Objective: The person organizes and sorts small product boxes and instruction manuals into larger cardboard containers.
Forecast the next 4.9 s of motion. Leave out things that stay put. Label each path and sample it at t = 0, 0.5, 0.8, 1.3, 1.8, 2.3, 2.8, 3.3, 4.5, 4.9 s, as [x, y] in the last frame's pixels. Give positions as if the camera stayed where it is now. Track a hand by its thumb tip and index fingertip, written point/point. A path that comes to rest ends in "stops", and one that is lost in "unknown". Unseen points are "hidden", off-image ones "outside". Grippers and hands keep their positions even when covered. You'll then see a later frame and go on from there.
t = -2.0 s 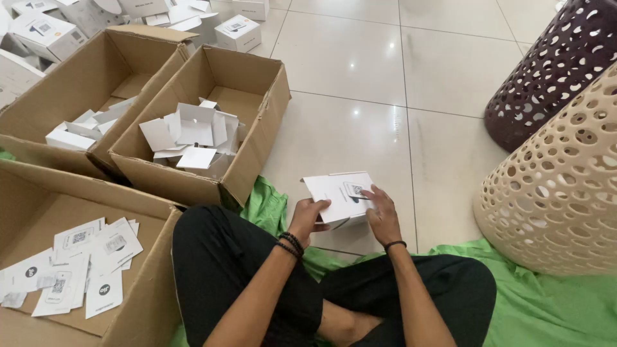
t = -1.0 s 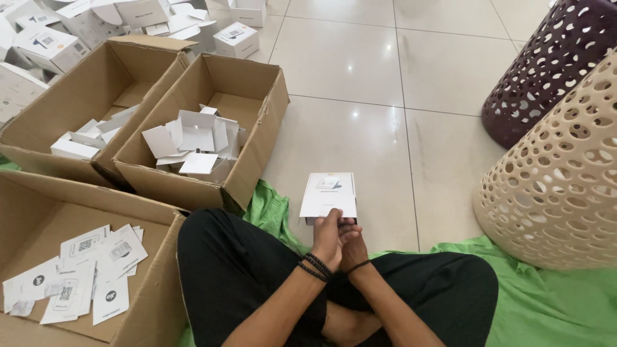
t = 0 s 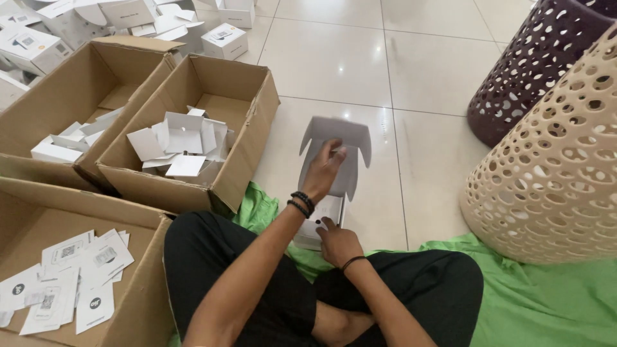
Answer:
white product box: [325, 205] [319, 211] [320, 224] [320, 224] [320, 224] [320, 214] [277, 233] [277, 233] [277, 233] [322, 217]
white folded cardboard cover insert: [328, 210] [324, 217] [327, 206] [329, 181] [213, 76] [218, 102] stops
white folded cardboard tray insert: hidden hidden hidden [320, 225] [320, 225] [327, 219] [324, 192] [299, 181] [93, 42] [93, 42]
bunch of white instruction leaflets: hidden hidden hidden hidden hidden hidden [314, 229] hidden [325, 225] [332, 231]
left hand: [341, 150]/[343, 148] [313, 235]/[318, 208] [319, 227]/[318, 193] [312, 191]/[313, 184] [298, 193]/[296, 193] [307, 214]/[303, 192] [299, 182]/[297, 170] [242, 175]/[276, 161] [318, 217]/[318, 207] [320, 225]/[326, 220]
right hand: [326, 243]/[320, 231] [324, 252]/[325, 247] [335, 212]/[342, 195] [325, 199]/[323, 180] [244, 144]/[241, 107] [322, 245]/[318, 237] [335, 193]/[329, 190] [269, 204]/[275, 160] [334, 218]/[336, 205] [344, 230]/[344, 205]

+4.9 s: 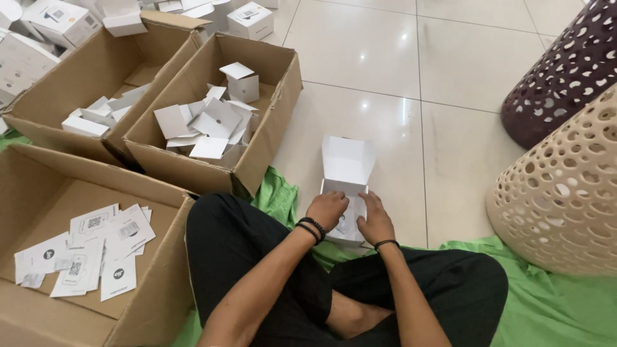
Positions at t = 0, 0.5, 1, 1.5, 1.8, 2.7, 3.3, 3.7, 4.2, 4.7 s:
white product box: [346, 202] [347, 195] [346, 195] [346, 192] [344, 193] [332, 203] [332, 203] [332, 203] [332, 203] [343, 202]
bunch of white instruction leaflets: [348, 218] [343, 218] [344, 219] [345, 217] [345, 218] [330, 179] [212, 163] [117, 202] [126, 241] [126, 241]
left hand: [336, 211]/[342, 207] [337, 230]/[342, 200] [340, 228]/[342, 200] [340, 228]/[345, 196] [343, 214]/[346, 196] [318, 169]/[320, 168] [193, 174]/[187, 156] [86, 207]/[76, 193] [252, 165]/[241, 140] [314, 164]/[320, 170]
right hand: [360, 218]/[361, 193] [355, 224]/[353, 198] [356, 223]/[355, 199] [356, 221]/[359, 197] [356, 221]/[360, 196] [333, 186]/[342, 169] [223, 170]/[224, 159] [129, 209]/[131, 186] [286, 171]/[286, 156] [375, 169]/[369, 167]

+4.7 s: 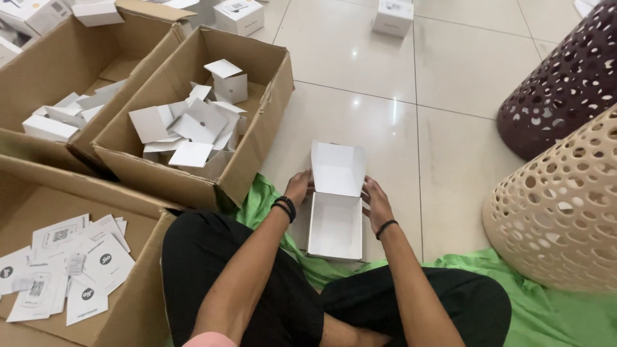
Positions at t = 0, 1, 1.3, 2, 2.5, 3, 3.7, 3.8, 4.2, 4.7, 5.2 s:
white product box: [336, 212] [343, 227] [341, 233] [325, 199] [242, 6] hidden hidden hidden hidden hidden hidden
white product box: [393, 16] [393, 16] [393, 16] [393, 16] [393, 16] [393, 16] [368, 165] [364, 164] [362, 182] [363, 211] [367, 216]
left hand: [308, 170]/[313, 176] [320, 200]/[323, 187] [318, 199]/[316, 196] [320, 175]/[303, 158] [218, 132]/[225, 132] [282, 142]/[277, 138] [348, 180]/[338, 168] [346, 179]/[337, 170] [336, 178]/[331, 174] [349, 193]/[340, 186] [348, 204]/[334, 193]
right hand: [370, 179]/[364, 176] [366, 209]/[366, 193] [369, 208]/[366, 202] [351, 201]/[354, 181] [286, 39]/[273, 44] [306, 146]/[303, 138] [371, 188]/[391, 171] [369, 189]/[387, 171] [391, 189]/[409, 175] [385, 207]/[394, 200] [388, 210]/[394, 194]

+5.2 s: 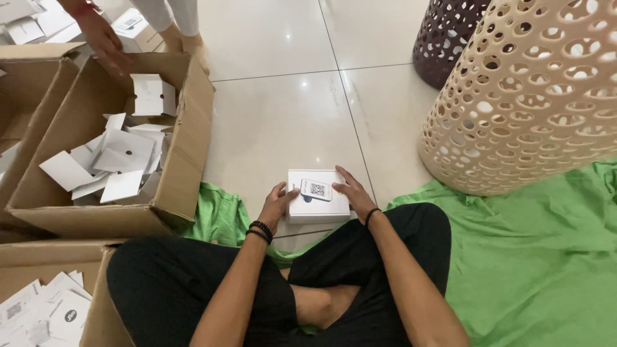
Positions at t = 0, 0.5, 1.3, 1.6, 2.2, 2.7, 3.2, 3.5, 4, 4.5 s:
white product box: [317, 196] [313, 197] [298, 203] [297, 202] [300, 199] [289, 194] stops
white folded cardboard cover insert: hidden hidden [301, 213] [301, 211] [302, 194] [252, 162] [89, 188] [61, 201] [193, 162] [223, 167]
white folded cardboard tray insert: hidden hidden hidden hidden hidden [285, 209] [285, 209] [285, 209] [290, 204] [288, 193]
left hand: [296, 191]/[284, 183] [288, 197]/[259, 195] [308, 169]/[300, 146] [308, 211]/[304, 187] [305, 210]/[293, 180] [255, 185]/[228, 150] [95, 207]/[48, 190] [51, 214]/[19, 206] [178, 173]/[167, 155] [208, 171]/[205, 160]
right hand: [332, 184]/[336, 167] [327, 189]/[340, 164] [329, 193]/[331, 171] [317, 207]/[321, 180] [322, 192]/[324, 180] [274, 174]/[276, 152] [137, 219]/[129, 197] [128, 233]/[121, 226] [287, 193]/[285, 189] [287, 205]/[288, 193]

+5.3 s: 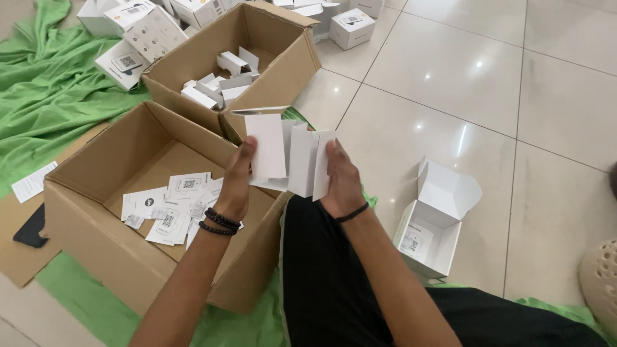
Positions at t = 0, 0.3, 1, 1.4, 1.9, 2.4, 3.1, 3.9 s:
white folded cardboard cover insert: [266, 147] [258, 151] [221, 151] [204, 146] [175, 143] [181, 100] [238, 115] [451, 201]
white folded cardboard tray insert: [310, 162] [299, 163] [311, 154] [285, 158] [267, 161] [282, 163] [233, 39] [233, 39]
left hand: [246, 141]/[265, 143] [239, 145]/[260, 145] [201, 147]/[223, 152] [185, 144]/[203, 144] [159, 144]/[165, 140] [190, 118]/[154, 99] [247, 137]/[203, 107] [416, 175]/[405, 145]
right hand: [333, 142]/[309, 130] [314, 143]/[295, 142] [334, 140]/[311, 134] [273, 172]/[278, 162] [254, 160]/[268, 136] [268, 166]/[285, 143] [286, 134]/[290, 109] [473, 203]/[480, 187]

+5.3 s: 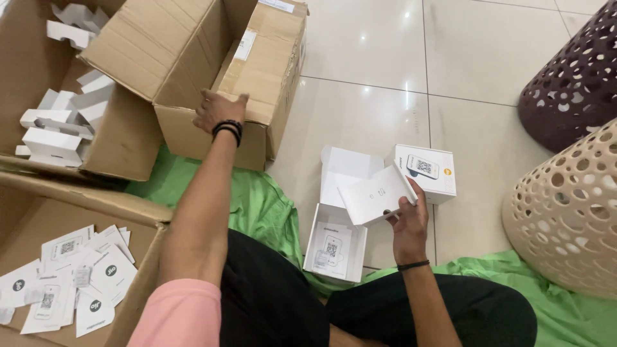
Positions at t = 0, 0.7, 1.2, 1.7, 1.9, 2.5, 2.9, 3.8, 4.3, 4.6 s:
white product box: [337, 229] [337, 229] [337, 229] [337, 229] [337, 229] [342, 228] [339, 228] [340, 231] [347, 249] [347, 249]
white folded cardboard cover insert: [378, 195] [572, 172] [245, 84] [157, 127] stops
brown cardboard carton: [224, 82] [224, 81] [184, 103] [183, 115] stops
bunch of white instruction leaflets: [331, 248] [331, 248] [331, 248] [331, 248] [331, 248] [347, 249] [345, 252] [347, 247] [136, 220] [50, 277]
left hand: [247, 97]/[200, 89] [254, 145]/[260, 135] [233, 169]/[233, 166] [279, 183]/[272, 173] [325, 204]/[313, 197] [335, 233]/[339, 219] [334, 236]/[343, 217] [338, 242]/[339, 235] [142, 197]/[121, 166] [66, 249]/[26, 229]
right hand: [403, 197]/[406, 178] [559, 201]/[513, 166] [266, 109]/[288, 77] [355, 170]/[353, 159] [382, 216]/[384, 205] [357, 257]/[360, 222] [354, 258]/[358, 223] [358, 258]/[363, 221] [222, 230]/[228, 187] [167, 267]/[159, 226]

